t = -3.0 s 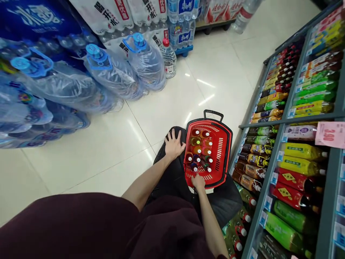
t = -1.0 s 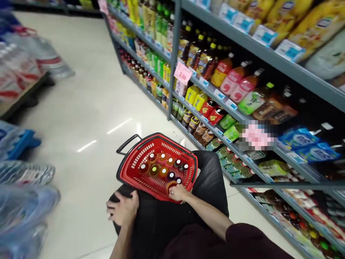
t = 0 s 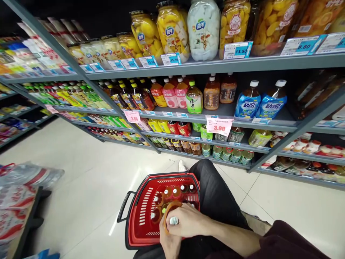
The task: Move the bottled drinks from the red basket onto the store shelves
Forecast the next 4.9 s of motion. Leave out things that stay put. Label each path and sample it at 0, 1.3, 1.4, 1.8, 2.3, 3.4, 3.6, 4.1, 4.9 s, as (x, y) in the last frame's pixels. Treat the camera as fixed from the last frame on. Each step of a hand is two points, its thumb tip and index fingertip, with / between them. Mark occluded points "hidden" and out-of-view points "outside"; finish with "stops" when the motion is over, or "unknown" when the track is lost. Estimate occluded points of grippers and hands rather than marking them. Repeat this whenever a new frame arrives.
large amber tea bottle with white cap: (172, 217) (210, 195) (209, 193) (212, 189) (212, 189) (212, 187) stops
right hand: (169, 231)/(165, 230) (222, 175)/(214, 177) (220, 174)/(214, 177) (219, 173)/(214, 174) stops

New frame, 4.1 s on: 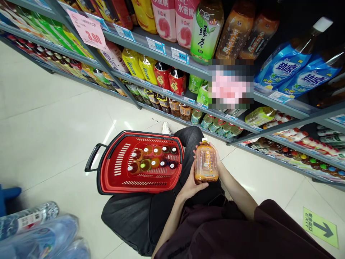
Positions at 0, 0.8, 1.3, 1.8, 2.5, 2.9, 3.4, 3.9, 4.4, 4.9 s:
large amber tea bottle with white cap: (206, 163) (201, 163) (199, 164) (198, 165) (201, 167) (202, 164) (202, 165) (200, 165) stops
left hand: (207, 183)/(196, 159) (189, 172)/(200, 172) (182, 168)/(196, 166) (183, 174)/(183, 165) (197, 183)/(190, 166) (198, 179)/(193, 168) (204, 184)/(190, 166) (203, 184)/(189, 167) (190, 179)/(185, 167) unknown

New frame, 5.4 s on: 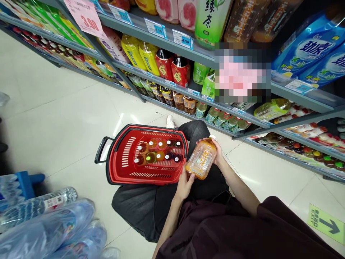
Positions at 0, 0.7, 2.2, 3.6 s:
left hand: (193, 173)/(189, 163) (203, 181)/(188, 161) (202, 178)/(182, 159) (198, 174)/(183, 160)

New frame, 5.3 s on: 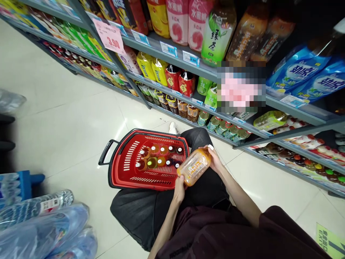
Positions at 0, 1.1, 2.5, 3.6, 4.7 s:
large amber tea bottle with white cap: (194, 166) (186, 172) (262, 60) (266, 48) (269, 46)
right hand: (207, 148)/(204, 149) (187, 176)/(198, 149) (257, 55)/(289, 21) (267, 57)/(279, 16) (197, 134)/(198, 127)

